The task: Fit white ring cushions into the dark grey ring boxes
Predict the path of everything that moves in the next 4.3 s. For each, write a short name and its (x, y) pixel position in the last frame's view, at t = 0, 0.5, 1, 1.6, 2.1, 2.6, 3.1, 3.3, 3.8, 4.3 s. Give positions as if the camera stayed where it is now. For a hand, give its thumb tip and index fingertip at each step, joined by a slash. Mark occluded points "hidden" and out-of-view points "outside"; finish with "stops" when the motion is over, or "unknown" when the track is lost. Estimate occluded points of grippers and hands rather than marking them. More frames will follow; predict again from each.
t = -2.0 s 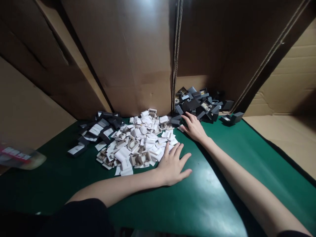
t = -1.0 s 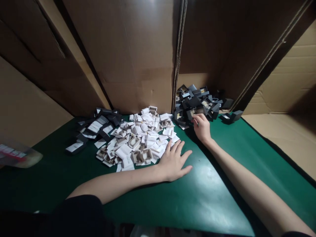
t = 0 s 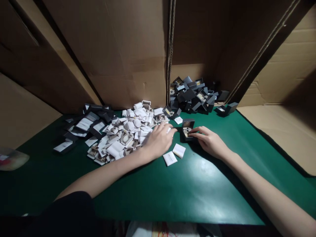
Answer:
white folded insert: hidden hidden hidden (161, 121) (186, 133) (184, 132) (189, 133) (188, 137) (190, 133) (187, 134)
left hand: (171, 138)/(176, 132) (169, 134)/(164, 131) (169, 132)/(166, 130) (164, 122)/(163, 124) (184, 138)/(183, 139) (183, 147)/(186, 140) (183, 148)/(188, 143) (183, 148)/(188, 144) stops
right hand: (199, 138)/(188, 136) (195, 140)/(184, 140) (196, 141)/(186, 143) (196, 141)/(186, 142) (193, 140)/(190, 140) (195, 136)/(188, 134) (194, 134)/(198, 134) (193, 136)/(195, 135) (195, 135)/(195, 136) (192, 136)/(193, 138)

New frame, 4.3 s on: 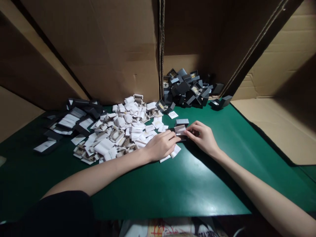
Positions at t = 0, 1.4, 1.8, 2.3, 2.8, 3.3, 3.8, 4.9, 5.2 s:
white square lid liner: hidden hidden hidden hidden hidden hidden hidden (161, 120) (180, 135)
left hand: (176, 144)/(181, 141) (175, 145)/(181, 142) (175, 146)/(179, 143) (175, 145)/(180, 142) (175, 145)/(179, 142) (175, 145)/(178, 142) (167, 130)/(171, 128) (159, 122)/(163, 124) (175, 136)/(182, 133)
right hand: (185, 131)/(186, 133) (183, 132)/(185, 135) (191, 131)/(186, 132) (190, 138)/(182, 140) (189, 137)/(180, 138) (186, 136)/(180, 135) (192, 136)/(181, 132) (189, 136)/(181, 135) (183, 140)/(179, 133)

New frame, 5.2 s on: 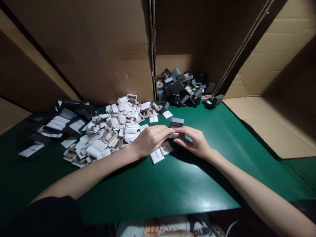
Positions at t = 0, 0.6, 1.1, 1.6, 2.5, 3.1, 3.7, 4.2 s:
dark grey ring box: (177, 124) (176, 124) (176, 125) (182, 136) stops
white square lid liner: (173, 135) (192, 117) (188, 118) (180, 131) stops
left hand: (169, 136)/(175, 133) (168, 143)/(178, 132) (169, 143)/(179, 135) (171, 149)/(182, 143) (171, 151)/(183, 144) (172, 153)/(184, 147) (172, 153)/(184, 147) (157, 127)/(163, 120)
right hand: (176, 139)/(172, 132) (197, 115)/(195, 115) (192, 119)/(192, 113) (182, 129)/(176, 127) (182, 127)/(185, 125) (180, 129)/(180, 126) (179, 133)/(177, 126) (181, 131)/(179, 124)

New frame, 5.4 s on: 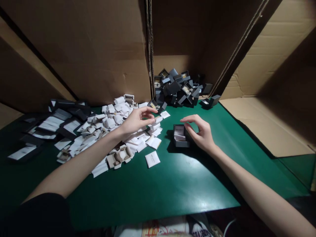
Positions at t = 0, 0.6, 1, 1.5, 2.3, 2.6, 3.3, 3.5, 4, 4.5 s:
dark grey ring box: (181, 136) (181, 136) (181, 136) (179, 139) (178, 141) (175, 132) (174, 130) stops
white ring cushion: hidden (169, 131) (174, 135) (177, 132) (185, 140) (180, 136) (178, 135) (177, 136) (173, 137) (169, 137)
left hand: (157, 121)/(158, 113) (165, 126)/(166, 120) (173, 138)/(176, 127) (173, 139)/(175, 127) (172, 149)/(171, 145) (168, 145)/(169, 143) (170, 145)/(169, 143) (169, 144)/(169, 144) (167, 142)/(172, 132) (171, 142)/(171, 133)
right hand: (186, 125)/(182, 123) (176, 139)/(174, 133) (176, 141)/(176, 133) (181, 139)/(178, 131) (187, 148)/(182, 139) (182, 142)/(178, 136) (179, 141)/(176, 134) (178, 143)/(174, 135) (178, 140)/(170, 135) (178, 135)/(172, 136)

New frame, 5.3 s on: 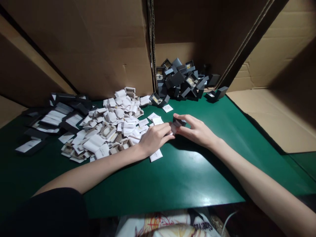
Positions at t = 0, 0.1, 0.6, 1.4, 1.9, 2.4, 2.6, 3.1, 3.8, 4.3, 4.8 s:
dark grey ring box: (177, 124) (177, 124) (177, 124) (176, 121) (176, 122) (178, 124) (178, 124) (178, 125) (170, 117) stops
white ring cushion: (173, 129) (173, 129) (174, 127) (174, 125) (176, 129) (177, 131) (177, 132) (177, 133) (174, 127) (171, 122) (171, 122)
left hand: (173, 136)/(170, 137) (173, 136)/(170, 137) (172, 136)/(174, 136) (173, 138)/(177, 136) (171, 134)/(175, 132) (171, 136)/(176, 130) (172, 138)/(176, 131) (173, 138)/(176, 136) (169, 136)/(173, 126) (168, 136)/(175, 126) (171, 137)/(176, 121)
right hand: (179, 131)/(175, 132) (179, 131)/(176, 132) (180, 130)/(176, 132) (177, 127)/(178, 127) (180, 124)/(175, 123) (177, 126)/(176, 123) (177, 126)/(176, 124) (179, 127)/(180, 129) (182, 129)/(170, 125) (190, 122)/(180, 121) (200, 112)/(194, 113)

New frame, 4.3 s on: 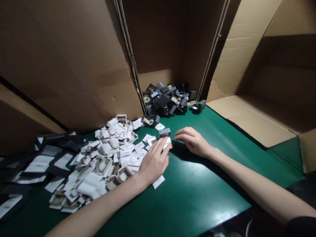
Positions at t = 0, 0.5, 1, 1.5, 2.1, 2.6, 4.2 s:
dark grey ring box: (165, 138) (166, 139) (166, 139) (176, 151) (182, 146) (113, 125) hidden
white ring cushion: (167, 143) (167, 144) (167, 144) (178, 155) (183, 151) hidden hidden
left hand: (167, 156)/(172, 144) (170, 157)/(171, 141) (162, 149)/(163, 128) (172, 155)/(167, 155) (185, 171)/(185, 151) (120, 131)/(125, 122) outside
right hand: (184, 138)/(175, 139) (191, 127)/(186, 128) (189, 131)/(185, 130) (188, 133)/(185, 131) (184, 139)/(182, 139) (181, 148)/(177, 149) (182, 151)/(179, 150)

